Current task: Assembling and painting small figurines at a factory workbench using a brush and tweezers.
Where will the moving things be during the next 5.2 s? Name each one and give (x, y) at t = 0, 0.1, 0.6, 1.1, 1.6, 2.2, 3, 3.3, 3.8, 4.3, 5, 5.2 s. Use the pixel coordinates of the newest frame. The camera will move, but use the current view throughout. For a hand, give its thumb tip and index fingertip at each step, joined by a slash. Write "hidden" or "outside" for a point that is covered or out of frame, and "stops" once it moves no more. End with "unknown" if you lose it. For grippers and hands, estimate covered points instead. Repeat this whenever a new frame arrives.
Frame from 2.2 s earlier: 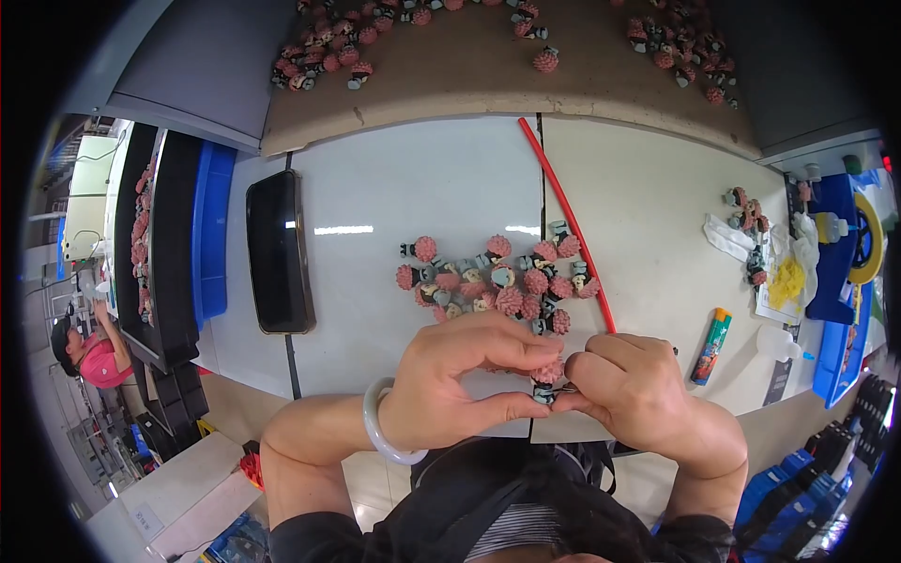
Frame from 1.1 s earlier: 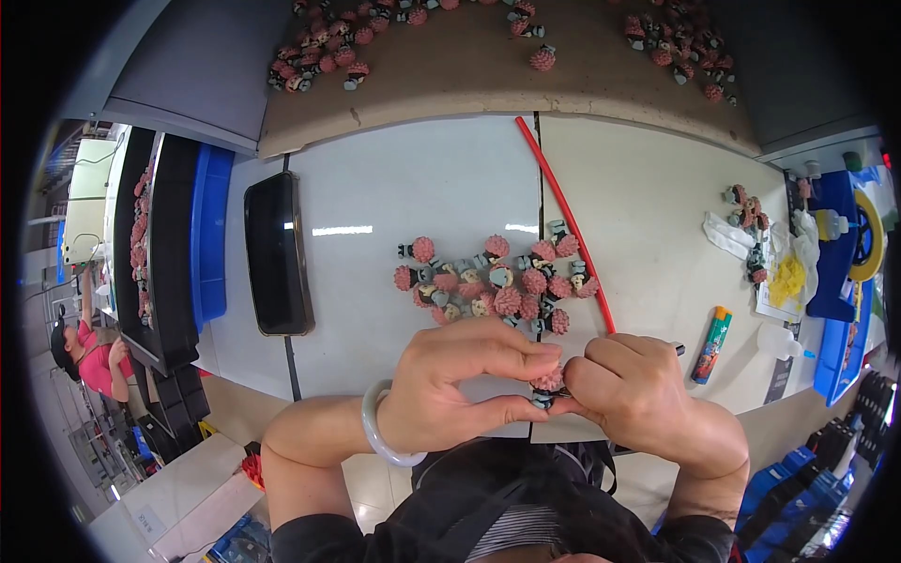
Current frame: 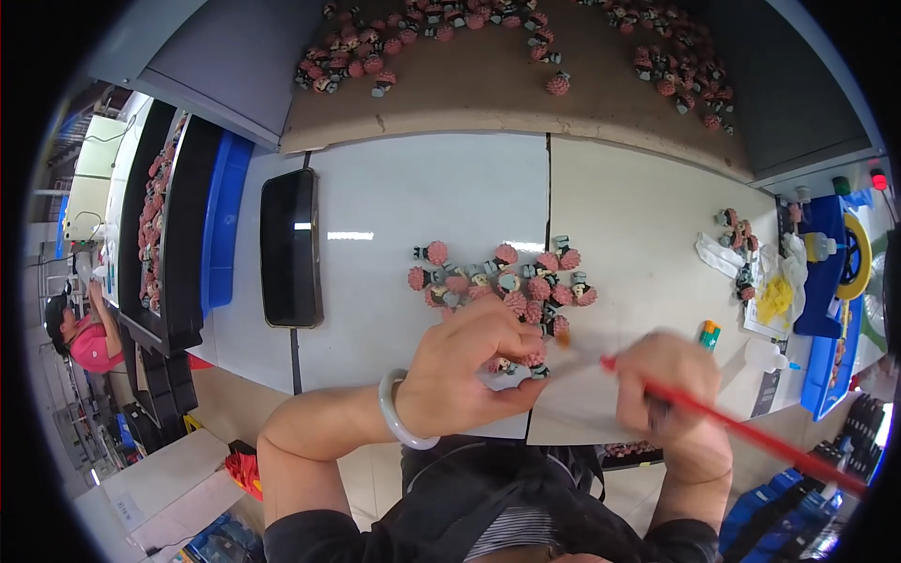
red-handled paintbrush: (697, 408) (739, 336) (731, 301) (604, 230) (602, 223) stops
dark metal tweezers: (656, 407) (718, 357) (701, 321) (645, 282) hidden hidden (674, 341) (641, 326) (625, 324) (617, 332) (614, 342) (619, 340)
pink-haired figurine: (535, 360) (533, 360) (533, 360) (517, 345) hidden hidden hidden hidden hidden hidden hidden hidden
pink-haired figurine: (567, 255) (567, 255) (567, 255) (567, 255) (567, 255) (561, 280) (546, 328) (539, 345) (541, 353) (538, 356) (542, 360) (545, 351)
left hand: (530, 377)/(526, 349) (530, 377)/(525, 348) (532, 396)/(519, 343) (503, 378)/(502, 315) (141, 239)/(116, 218) (560, 259)/(554, 242) (523, 307)/(549, 295) (528, 358)/(544, 307) (534, 390)/(543, 325) (530, 383)/(537, 326) (542, 405)/(537, 329) (539, 395)/(544, 318)
right hand: (637, 361)/(642, 369) (656, 339)/(650, 342) (660, 305)/(662, 310) (631, 290)/(643, 280) outside outside (679, 353)/(665, 309) (635, 310)/(628, 300) (617, 321)/(609, 313) (606, 339)/(603, 329) (598, 349)/(602, 336) (595, 342)/(601, 330)

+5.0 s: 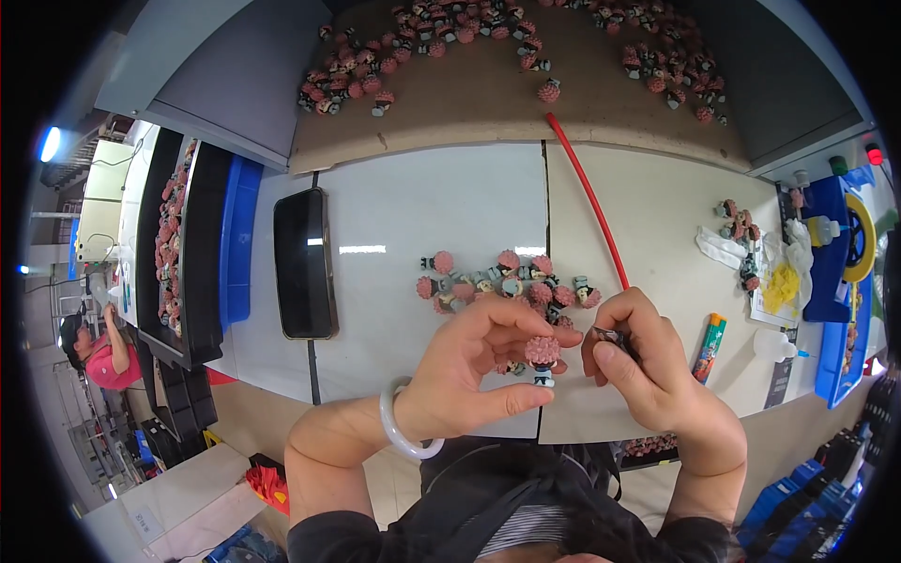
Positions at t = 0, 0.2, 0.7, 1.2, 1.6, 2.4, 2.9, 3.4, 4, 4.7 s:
red-handled paintbrush: (601, 218) (601, 218) (601, 218) (601, 218) (772, 326) (774, 216) (705, 187) (732, 207) (747, 248) (592, 220)
dark metal tweezers: (614, 339) (619, 336) (589, 334) (647, 273) (764, 342) (694, 302) (648, 293) (653, 301) (656, 320) (617, 345)
pink-haired figurine: (542, 359) (545, 350) (546, 327) (542, 327) (553, 332) (141, 276) hidden hidden hidden hidden
pink-haired figurine: (505, 263) (505, 263) (505, 263) (505, 263) (505, 263) (505, 263) (509, 260) (541, 337) (533, 358) (541, 352)
left hand: (544, 402)/(537, 329) (542, 393)/(544, 319) (521, 329)/(549, 291) (531, 346)/(548, 309) (546, 366)/(555, 299) (152, 265)/(135, 243) (495, 256)/(513, 243) (534, 373)/(551, 310) (539, 394)/(550, 336) (545, 386)/(549, 324)
right hand: (599, 346)/(603, 334) (596, 340)/(601, 328) (587, 341)/(584, 324) (621, 300)/(635, 276) (706, 314)/(705, 320) (676, 297)/(674, 294) (634, 292)/(637, 283) (636, 300)/(638, 296) (635, 313)/(633, 308) (609, 340)/(611, 320)

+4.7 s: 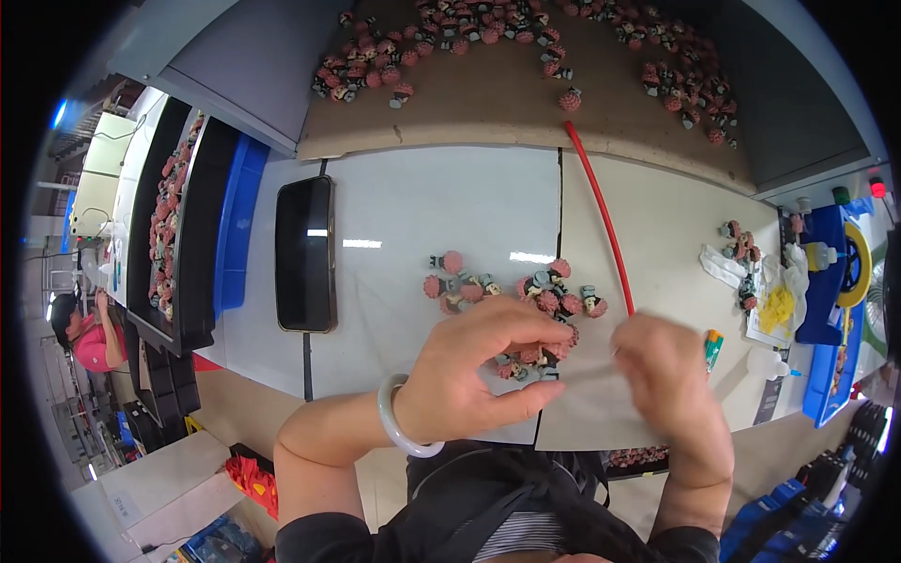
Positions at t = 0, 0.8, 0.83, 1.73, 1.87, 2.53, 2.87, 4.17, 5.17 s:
dark metal tweezers: (622, 355) (573, 381) (573, 381) (585, 374) (589, 378) (581, 386) (578, 383) (571, 387) (569, 381)
pink-haired figurine: (552, 359) (557, 379) (557, 380) (558, 377) (560, 378) (557, 387) stops
left hand: (552, 392)/(561, 331) (561, 425)/(559, 348) (561, 425)/(559, 349) (561, 417)/(566, 347) (562, 419)/(568, 342) (554, 421)/(563, 353) (553, 419)/(563, 352) (549, 425)/(562, 356) (552, 415)/(562, 353)
right hand: (615, 350)/(619, 330) (556, 398)/(585, 376) (556, 398)/(584, 376) (557, 399)/(598, 370) (559, 400)/(601, 369) (556, 405)/(590, 373) (556, 401)/(591, 376) (554, 407)/(580, 380) (552, 405)/(575, 379)

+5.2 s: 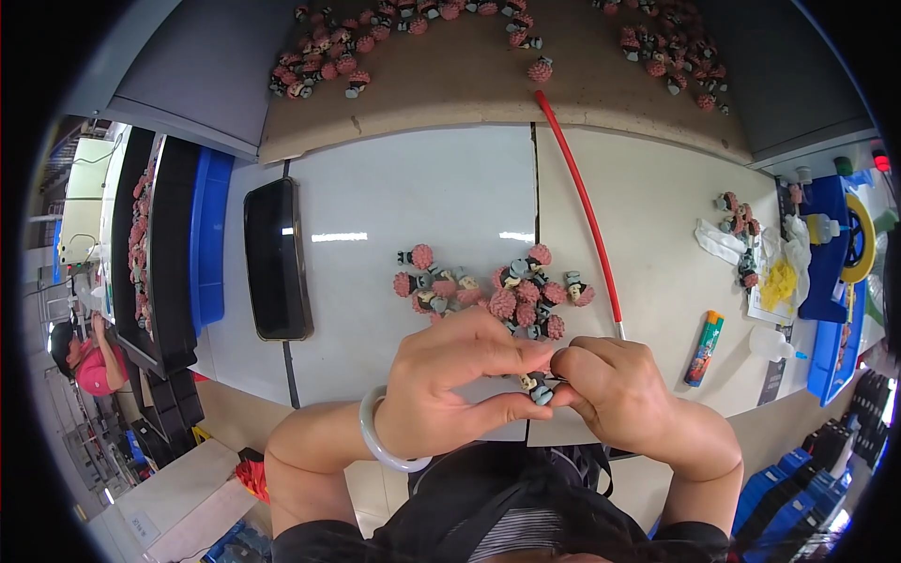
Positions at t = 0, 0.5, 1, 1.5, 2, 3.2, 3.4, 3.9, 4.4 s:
left hand: (539, 418)/(544, 353) (537, 417)/(542, 352) (534, 413)/(538, 349) (529, 410)/(536, 348) (531, 417)/(539, 355) (532, 412)/(527, 359) stops
right hand: (539, 405)/(563, 376) (545, 403)/(566, 374) (541, 400)/(565, 372) (550, 392)/(581, 370) (547, 401)/(577, 376) (550, 393)/(563, 371) stops

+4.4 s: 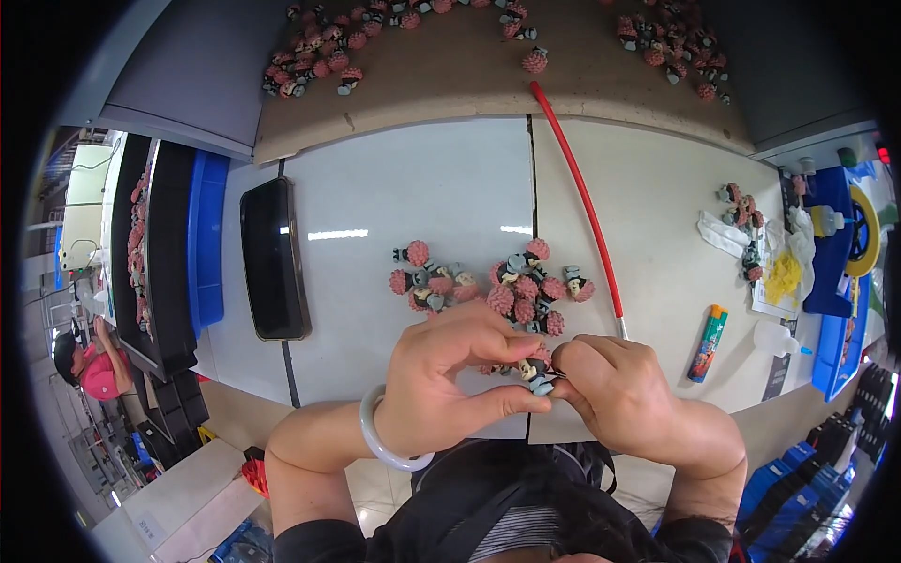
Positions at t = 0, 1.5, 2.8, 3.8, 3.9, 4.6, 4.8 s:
red-handled paintbrush: (593, 210) (593, 210) (593, 210) (696, 276) (776, 343) (686, 168) (621, 175)
dark metal tweezers: (556, 374) (558, 369) (556, 373) (702, 296) (780, 353) (683, 253) (652, 286)
pink-haired figurine: (535, 370) (533, 369) (535, 372) (528, 343) (541, 354) (529, 349) (533, 350)
left hand: (539, 409)/(525, 350) (536, 404)/(523, 349) (535, 412)/(526, 353) (529, 371)/(530, 317) (537, 370)/(537, 325) (521, 380)/(543, 320) (531, 385)/(547, 321)
right hand: (551, 391)/(565, 371) (553, 386)/(567, 370) (548, 392)/(567, 367) (670, 284)/(679, 276) (718, 335)/(746, 314) (678, 256)/(685, 242) (618, 323)/(617, 310)

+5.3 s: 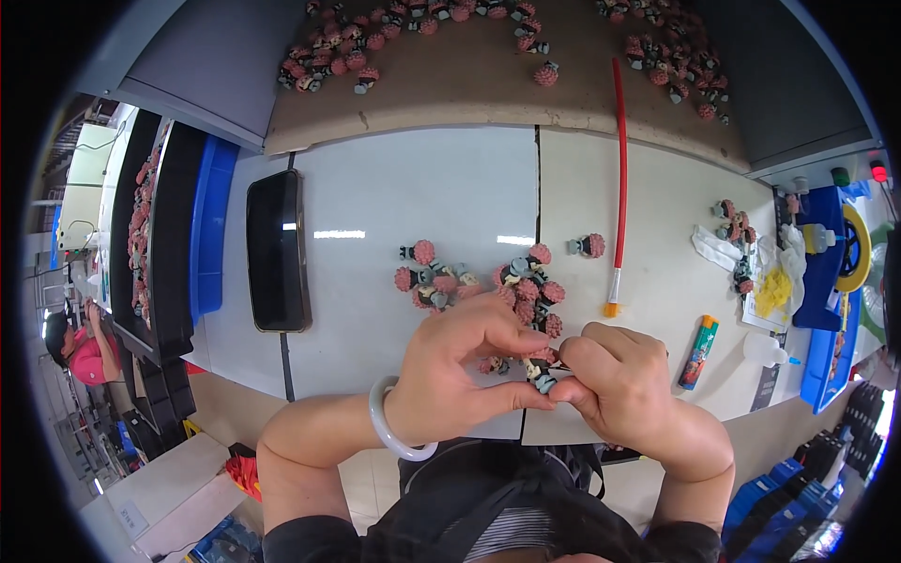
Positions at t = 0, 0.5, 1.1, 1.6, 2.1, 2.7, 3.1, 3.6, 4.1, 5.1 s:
red-handled paintbrush: (622, 187) (622, 187) (622, 187) (622, 187) (622, 187) (622, 187) (622, 187) (622, 187) (723, 194) (659, 208)
dark metal tweezers: (562, 366) (558, 369) (559, 373) (560, 375) (559, 376) (560, 375) (558, 374) (557, 377) (677, 275) (701, 262)
pink-haired figurine: (539, 370) (539, 374) (541, 376) (542, 378) (541, 379) (539, 379) (538, 379) (535, 377) (530, 351) (549, 354)
left hand: (544, 406)/(532, 347) (534, 406)/(525, 357) (537, 410)/(526, 362) (539, 413)/(525, 361) (541, 411)/(524, 358) (536, 412)/(532, 357) (536, 415)/(534, 358) (532, 410)/(530, 359) (530, 376)/(526, 328) (536, 380)/(538, 336)
right hand: (536, 395)/(572, 368) (530, 395)/(570, 370) (532, 402)/(571, 371) (532, 402)/(575, 371) (533, 404)/(574, 374) (532, 409)/(571, 367) (531, 406)/(573, 371) (531, 408)/(571, 372) (650, 271)/(657, 259) (684, 272)/(693, 256)

